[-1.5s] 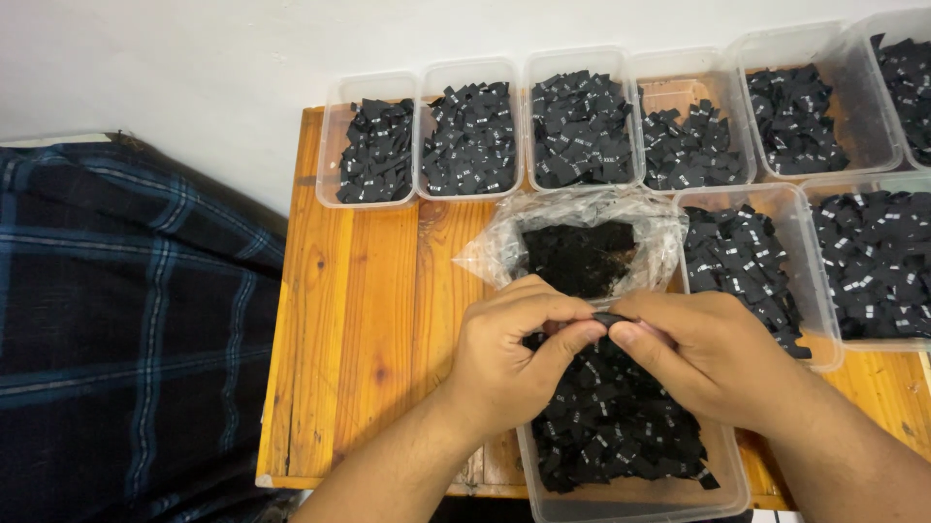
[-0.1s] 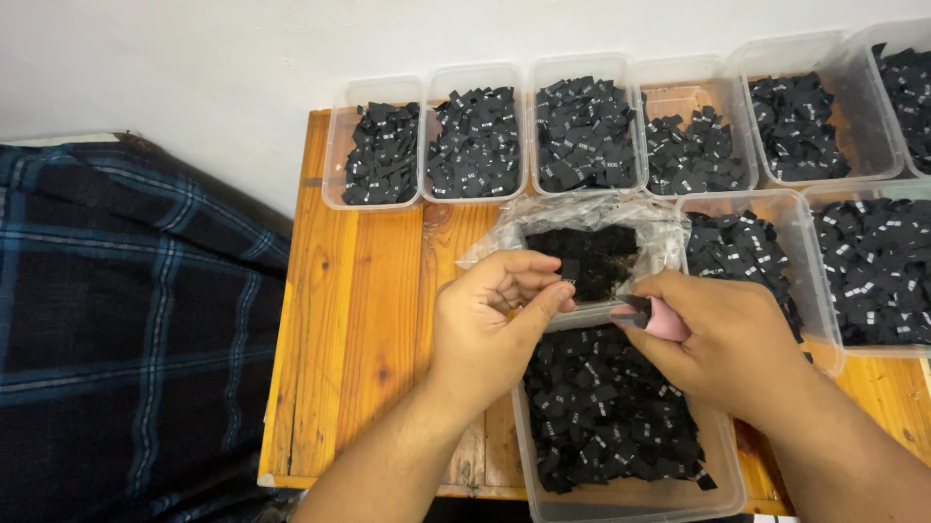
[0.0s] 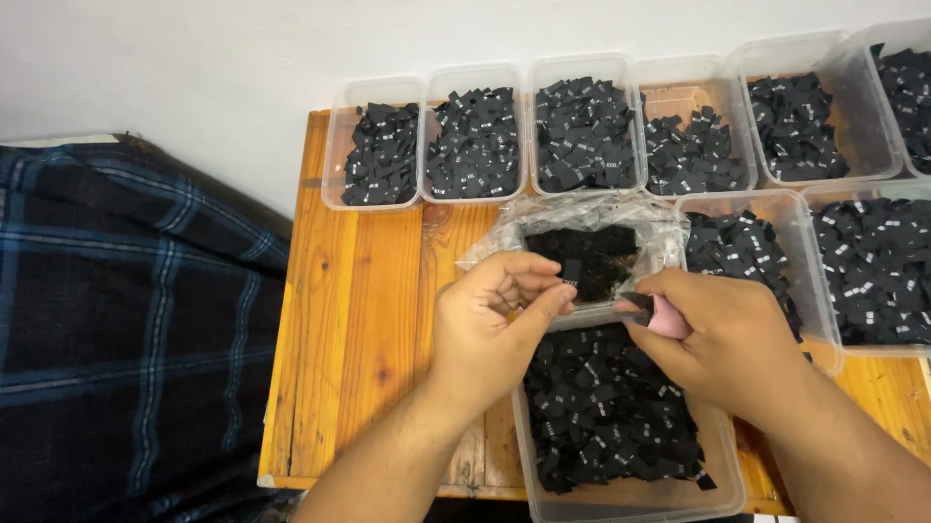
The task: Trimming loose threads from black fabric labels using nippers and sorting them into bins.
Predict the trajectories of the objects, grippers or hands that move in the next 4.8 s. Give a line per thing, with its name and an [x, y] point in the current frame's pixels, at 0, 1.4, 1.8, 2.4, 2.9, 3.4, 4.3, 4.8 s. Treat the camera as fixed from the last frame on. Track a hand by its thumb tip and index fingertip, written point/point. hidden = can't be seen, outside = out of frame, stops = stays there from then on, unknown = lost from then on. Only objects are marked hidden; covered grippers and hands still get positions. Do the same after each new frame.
pink-handled thread nippers: [658, 312] [723, 263] [704, 185] [692, 181] [726, 257] [717, 281] [701, 298] [701, 304]
small black fabric label: [570, 272] [652, 261] [653, 184] hidden hidden hidden hidden hidden
right hand: [637, 322]/[635, 300] [671, 264]/[670, 260] [669, 189]/[673, 216] [663, 184]/[647, 175] [669, 247]/[674, 256] [660, 268]/[659, 263] [646, 305]/[632, 286] [637, 306]/[637, 298]

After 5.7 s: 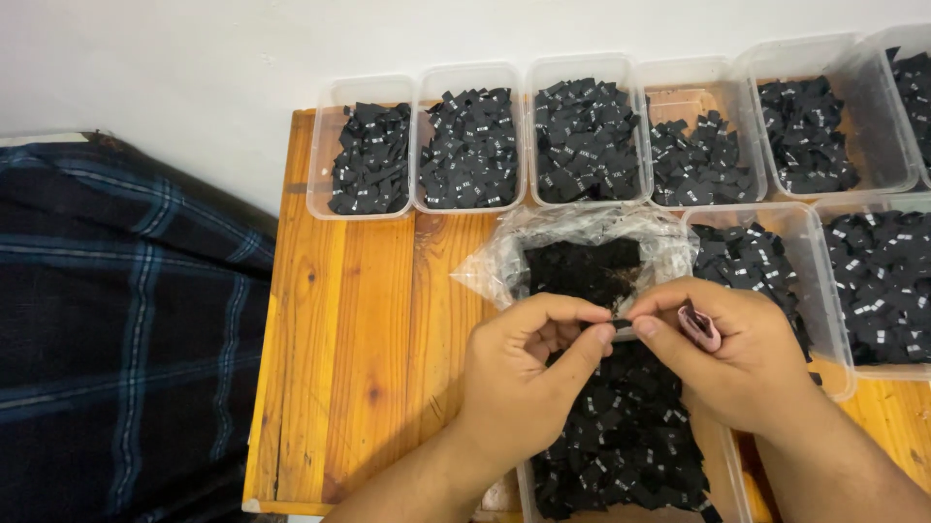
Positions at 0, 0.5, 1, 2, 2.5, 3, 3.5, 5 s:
pink-handled thread nippers: [698, 327] [692, 332] [696, 334] [632, 336] [631, 338] [632, 337] [631, 336] [698, 359]
small black fabric label: [620, 323] [618, 323] [618, 321] [595, 320] [599, 323] [601, 323] [600, 323] [617, 347]
left hand: [609, 331]/[608, 319] [619, 331]/[622, 311] [614, 330]/[618, 318] [584, 318]/[594, 317] [589, 323]/[597, 320] [592, 324]/[599, 319] [594, 323]/[600, 322] [598, 344]/[597, 331]
right hand: [644, 322]/[635, 322] [635, 328]/[632, 323] [634, 325]/[631, 320] [637, 357]/[621, 337] [634, 356]/[617, 342] [633, 353]/[619, 345] [635, 352]/[620, 351] [633, 359]/[639, 329]

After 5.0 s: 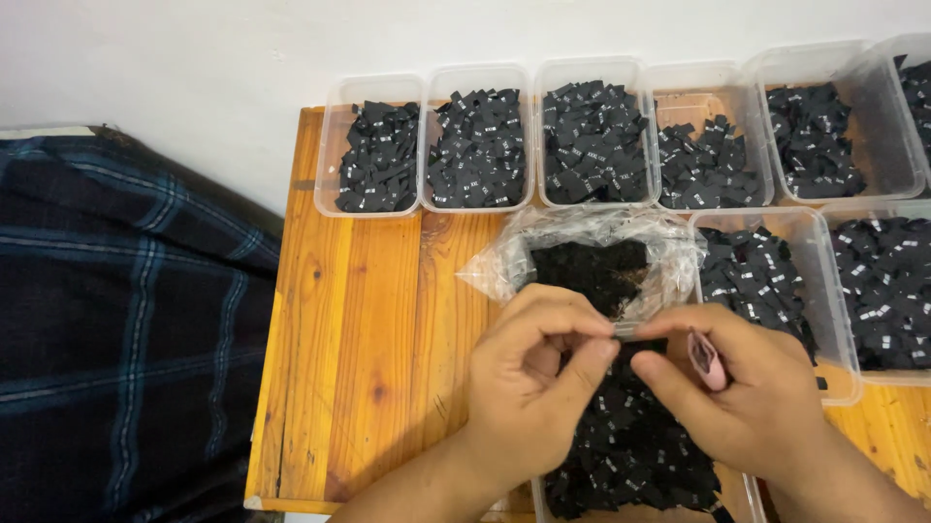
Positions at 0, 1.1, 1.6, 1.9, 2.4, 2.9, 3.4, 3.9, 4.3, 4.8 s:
pink-handled thread nippers: [707, 360] [702, 364] [724, 347] [716, 353] [717, 357] [709, 355] [711, 352] [647, 340] [637, 344] [637, 344]
small black fabric label: [628, 346] [642, 364] [639, 350] [638, 353] [644, 356] [643, 353] [639, 352] [601, 325] stops
left hand: [609, 342]/[609, 329] [633, 364]/[648, 351] [619, 349]/[625, 333] [627, 356]/[628, 341] [634, 362]/[639, 350] [631, 356]/[634, 354] [630, 355]/[631, 357] [593, 326]/[602, 318] [594, 328]/[604, 325] [596, 330]/[609, 327]
right hand: [641, 359]/[647, 330] [644, 364]/[651, 351] [664, 349]/[658, 335] [651, 359]/[652, 343] [652, 360]/[654, 356] [646, 360]/[648, 346] [656, 353]/[653, 350] [649, 361]/[625, 336] [637, 363]/[624, 354] [637, 362]/[622, 359]

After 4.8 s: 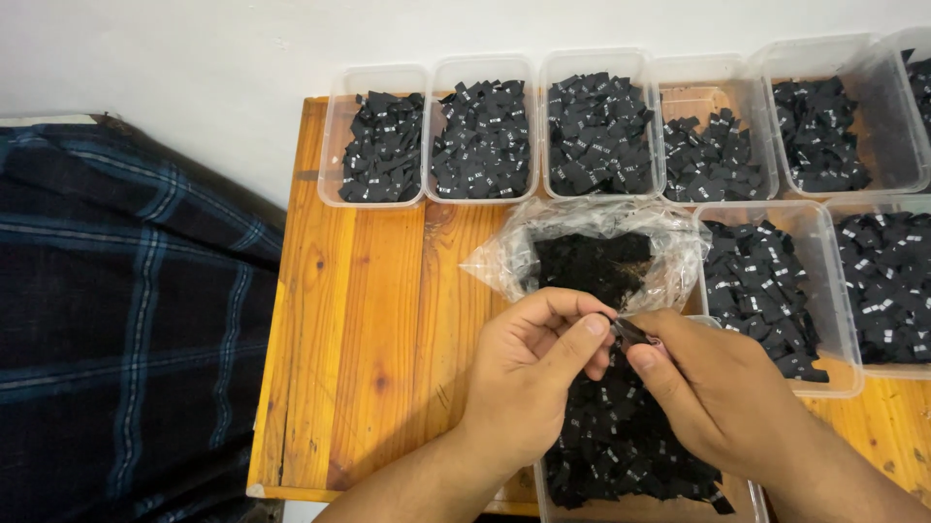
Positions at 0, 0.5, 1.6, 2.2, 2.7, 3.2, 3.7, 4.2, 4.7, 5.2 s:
pink-handled thread nippers: [640, 336] [643, 334] [641, 339] [640, 340] [643, 336] [695, 342] [722, 324] [727, 323] [707, 352] [708, 356]
small black fabric label: [611, 320] [612, 320] [616, 329] [617, 330] [619, 328] [632, 336] [641, 332] [644, 329] [640, 349] [642, 345]
left hand: [600, 320]/[613, 317] [602, 319]/[613, 316] [610, 332]/[617, 328] [610, 333]/[614, 329] [609, 330]/[615, 326] [617, 338]/[635, 316] [623, 346]/[621, 296] [617, 339]/[617, 289] [627, 351]/[632, 302] [629, 361]/[649, 325]
right hand: [640, 353]/[625, 350] [644, 349]/[622, 346] [640, 356]/[620, 334] [639, 356]/[622, 341] [647, 351]/[627, 342] [647, 352]/[649, 328] [667, 328]/[669, 338] [672, 325]/[675, 337] [645, 357]/[648, 348] [648, 365]/[654, 367]

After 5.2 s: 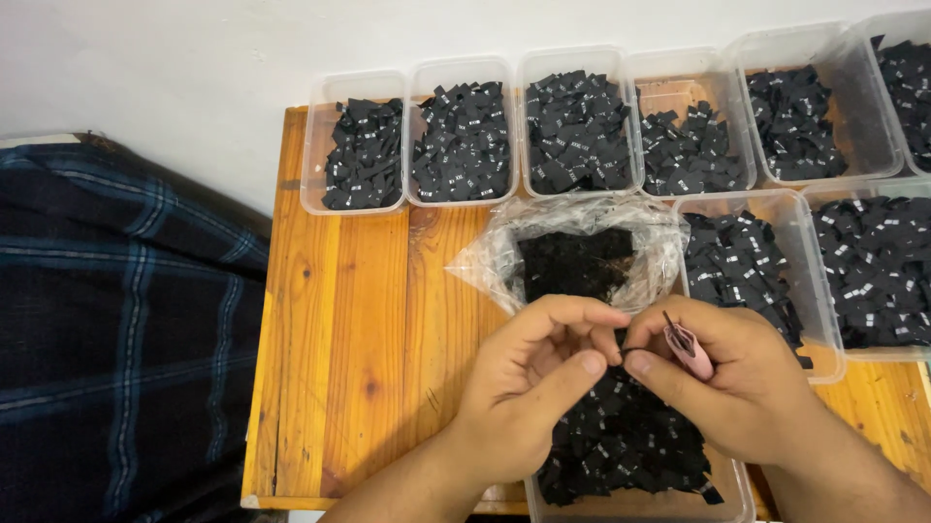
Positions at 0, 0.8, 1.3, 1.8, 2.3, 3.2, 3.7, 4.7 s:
pink-handled thread nippers: [687, 349] [696, 337] [691, 344] [693, 341] [705, 329] [625, 332] [625, 336] [622, 339]
small black fabric label: [620, 340] [618, 348] [609, 342] [620, 348] [623, 344] [590, 321] [592, 325] [596, 328]
left hand: [603, 357]/[622, 320] [625, 372]/[609, 329] [596, 344]/[593, 343] [611, 355]/[612, 346] [618, 353]/[613, 332] [584, 330]/[591, 317] [582, 331]/[590, 323] [587, 335]/[593, 324]
right hand: [629, 360]/[635, 362] [646, 349]/[642, 346] [630, 353]/[627, 339] [633, 351]/[631, 343] [646, 339]/[639, 335] [629, 346]/[598, 332] [624, 351]/[596, 345] [623, 352]/[594, 342]

